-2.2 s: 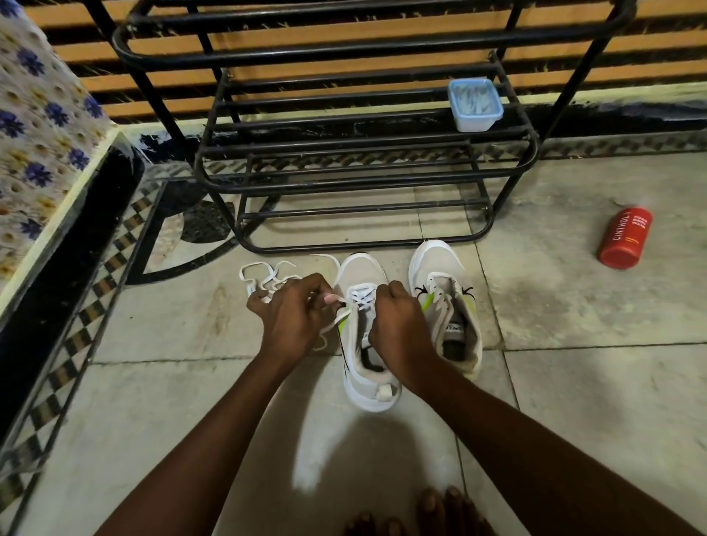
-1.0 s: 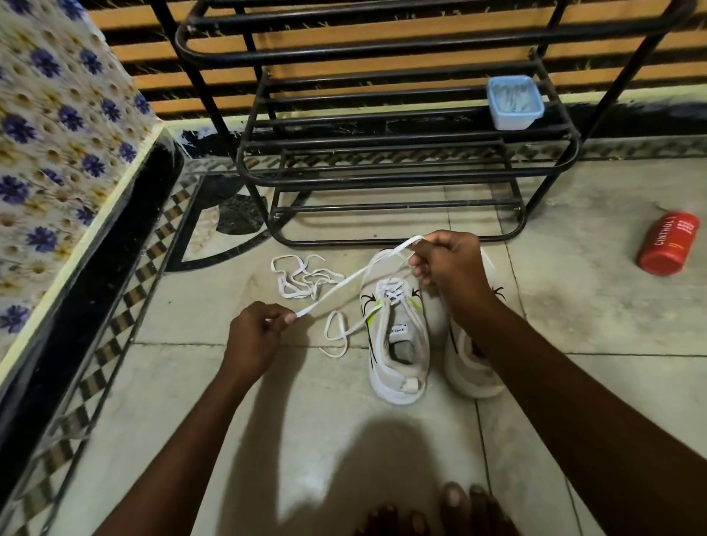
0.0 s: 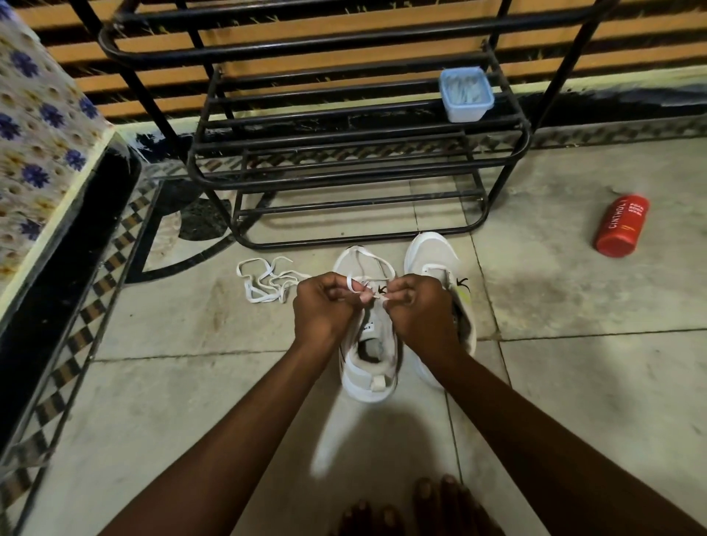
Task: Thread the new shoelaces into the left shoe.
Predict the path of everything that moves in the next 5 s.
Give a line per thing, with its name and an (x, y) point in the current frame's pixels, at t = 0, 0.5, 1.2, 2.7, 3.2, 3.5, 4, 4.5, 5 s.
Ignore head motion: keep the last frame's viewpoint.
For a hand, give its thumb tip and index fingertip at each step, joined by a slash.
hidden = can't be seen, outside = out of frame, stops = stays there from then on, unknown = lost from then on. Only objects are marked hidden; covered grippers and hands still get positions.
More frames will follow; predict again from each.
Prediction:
white shoelace: (362, 281) (363, 282) (365, 282) (382, 291) (378, 291) (384, 289) (385, 286) (371, 257) (365, 263)
left hand: (372, 300)/(364, 295) (368, 293)/(363, 294) (375, 299)/(365, 293) (374, 319)/(352, 290) (379, 321)/(360, 298) (379, 320)/(359, 295) (373, 315)/(356, 288) (370, 228)/(374, 227) (337, 235)/(342, 232)
right hand: (393, 301)/(390, 290) (391, 303)/(389, 292) (398, 297)/(387, 289) (430, 235)/(426, 248) (393, 268)/(406, 277) (407, 256)/(418, 266) (404, 248)/(412, 253) (424, 235)/(413, 239) (440, 268)/(437, 269)

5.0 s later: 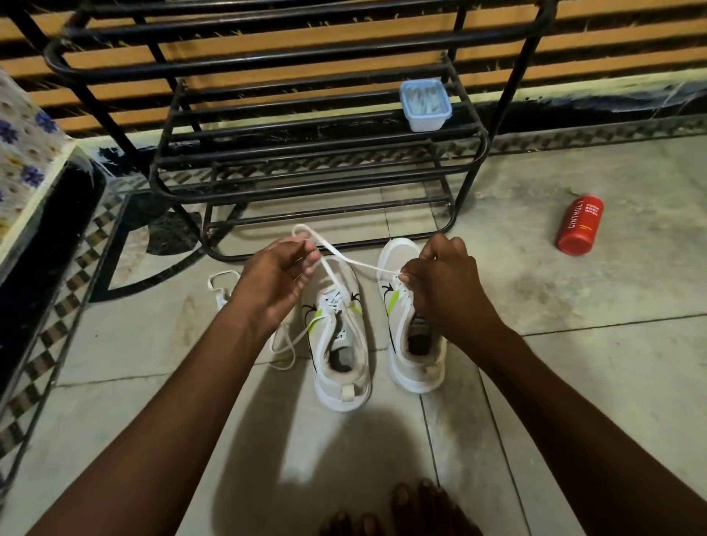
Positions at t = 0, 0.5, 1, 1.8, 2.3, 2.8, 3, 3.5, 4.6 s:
white shoelace: (334, 272) (341, 297) (321, 306) (319, 307) (322, 305) (319, 313) stops
left hand: (305, 245)/(310, 242) (337, 332)/(325, 321) (321, 325)/(316, 326) (309, 322)/(313, 325) (280, 314)/(284, 312) (266, 283)/(271, 288) (295, 319)/(291, 322) (311, 302)/(298, 322) (301, 311)/(306, 313)
right hand: (407, 274)/(405, 275) (367, 294)/(364, 296) (327, 313)/(324, 313) (323, 313)/(321, 316) (343, 333)/(343, 316) (364, 335)/(353, 314) (363, 337)/(355, 320) (357, 336)/(355, 313) (358, 335)/(355, 310)

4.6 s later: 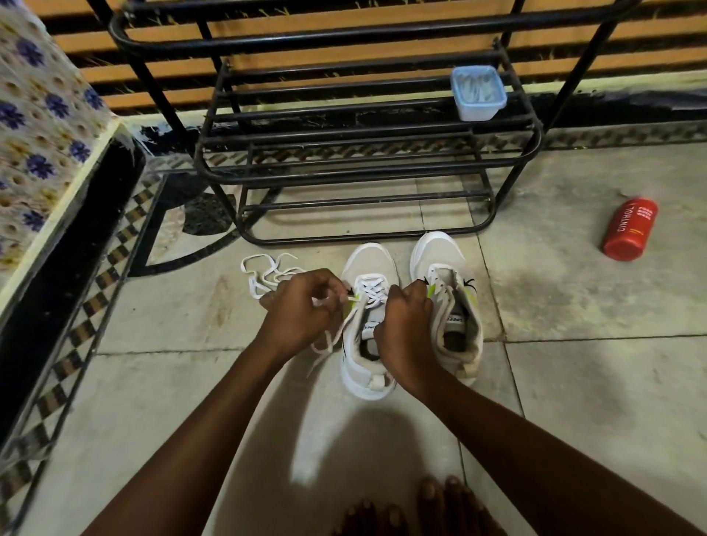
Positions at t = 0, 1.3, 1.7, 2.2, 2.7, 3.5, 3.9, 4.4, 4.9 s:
white shoelace: (358, 302) (352, 306) (351, 297) (345, 305) (334, 286) (368, 291) stops
left hand: (337, 298)/(342, 301) (308, 302)/(308, 306) (328, 286)/(324, 286) (322, 308)/(324, 312) (315, 315)/(311, 318) (367, 303)/(351, 309) (375, 304)/(365, 309) (382, 305)/(369, 308) (379, 316)/(356, 292)
right hand: (391, 327)/(389, 302) (398, 281)/(392, 279) (370, 260)/(372, 277) (373, 299)/(360, 279) (350, 267)/(350, 270) (388, 310)/(392, 307) (389, 318)/(394, 304) (390, 311)/(388, 304) (394, 301)/(386, 308)

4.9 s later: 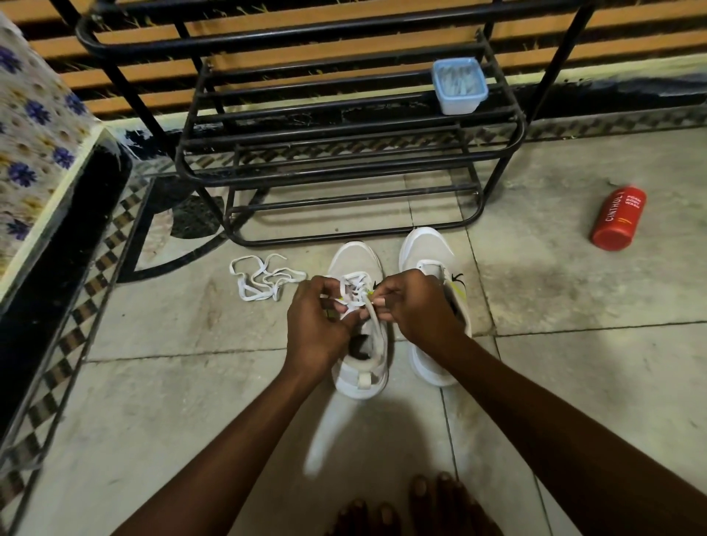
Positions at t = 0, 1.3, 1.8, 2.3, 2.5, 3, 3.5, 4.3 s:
white sneaker: (360, 323) (360, 322) (360, 321) (359, 323) (357, 324) (357, 324) (357, 342) (357, 342)
white shoelace: (357, 292) (365, 295) (367, 296) (359, 291) (355, 292) (350, 288) (346, 290) (356, 277)
left hand: (366, 314)/(342, 291) (378, 326)/(360, 283) (378, 324)/(359, 282) (363, 328)/(344, 302) (346, 314)/(337, 321) (320, 299)/(324, 307) (299, 264)/(314, 266) (300, 186)/(325, 166)
right hand: (381, 299)/(372, 306) (393, 274)/(398, 281) (403, 292)/(399, 294) (384, 285)/(380, 284) (380, 283)/(377, 283) (380, 286)/(376, 284) (382, 274)/(380, 282) (409, 157)/(388, 137)

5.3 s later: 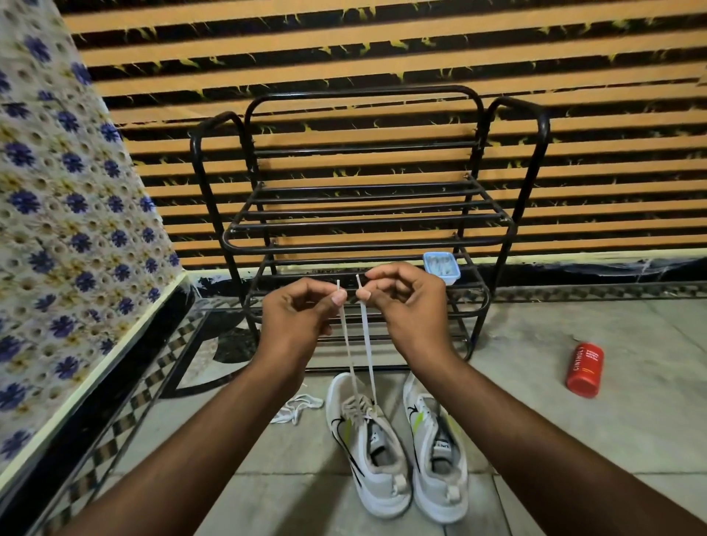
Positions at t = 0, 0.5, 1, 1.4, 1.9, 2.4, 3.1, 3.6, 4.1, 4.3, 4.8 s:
white shoelace: (360, 365) (361, 365) (362, 365) (362, 366) (363, 366) (362, 367) (366, 409) (362, 416) stops
left hand: (340, 292)/(340, 290) (344, 292)/(343, 291) (345, 292)/(345, 292) (344, 293)/(344, 293) (344, 294)/(345, 294) (341, 296)/(342, 297) (378, 444)/(352, 435) (366, 450)/(348, 429) (343, 439)/(341, 425) (337, 444)/(341, 420) (340, 427)/(340, 429)
right hand: (361, 292)/(368, 277) (363, 292)/(372, 278) (361, 294)/(369, 280) (362, 294)/(369, 281) (363, 293)/(368, 279) (363, 296)/(370, 284) (381, 428)/(380, 411) (375, 437)/(381, 427) (382, 410)/(395, 424) (383, 404)/(396, 425) (378, 412)/(388, 422)

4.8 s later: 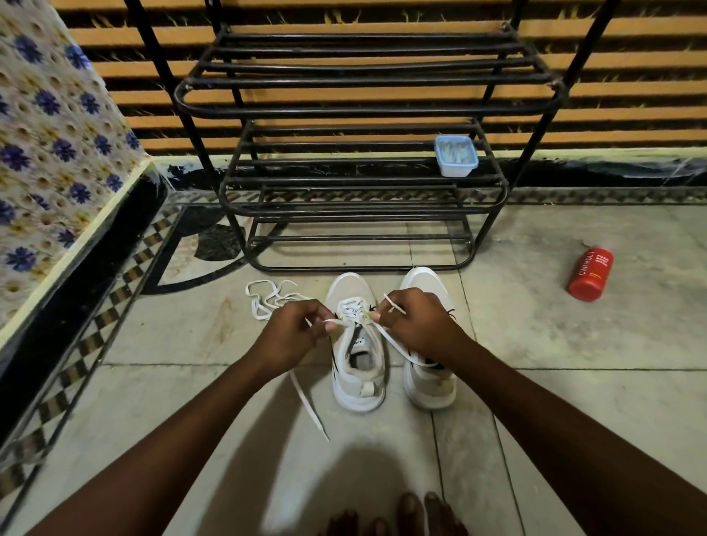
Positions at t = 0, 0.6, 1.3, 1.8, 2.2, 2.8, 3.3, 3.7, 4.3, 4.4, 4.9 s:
white shoelace: (353, 317) (359, 326) (329, 313) (343, 315) (363, 302) (360, 306) (359, 303) (355, 308) (354, 320) stops
left hand: (333, 326)/(333, 327) (366, 310)/(364, 309) (308, 304)/(305, 311) (329, 287)/(322, 298) (358, 302)/(353, 308) (362, 314)/(351, 307) (350, 282)/(353, 287) (329, 303)/(325, 301) (297, 324)/(297, 330) stops
right hand: (374, 312)/(384, 321) (355, 335)/(357, 341) (330, 342)/(350, 335) (363, 315)/(362, 313) (379, 290)/(368, 291) (365, 308)/(364, 303) (375, 301)/(377, 299) (381, 307)/(393, 316) (423, 331)/(426, 334) stops

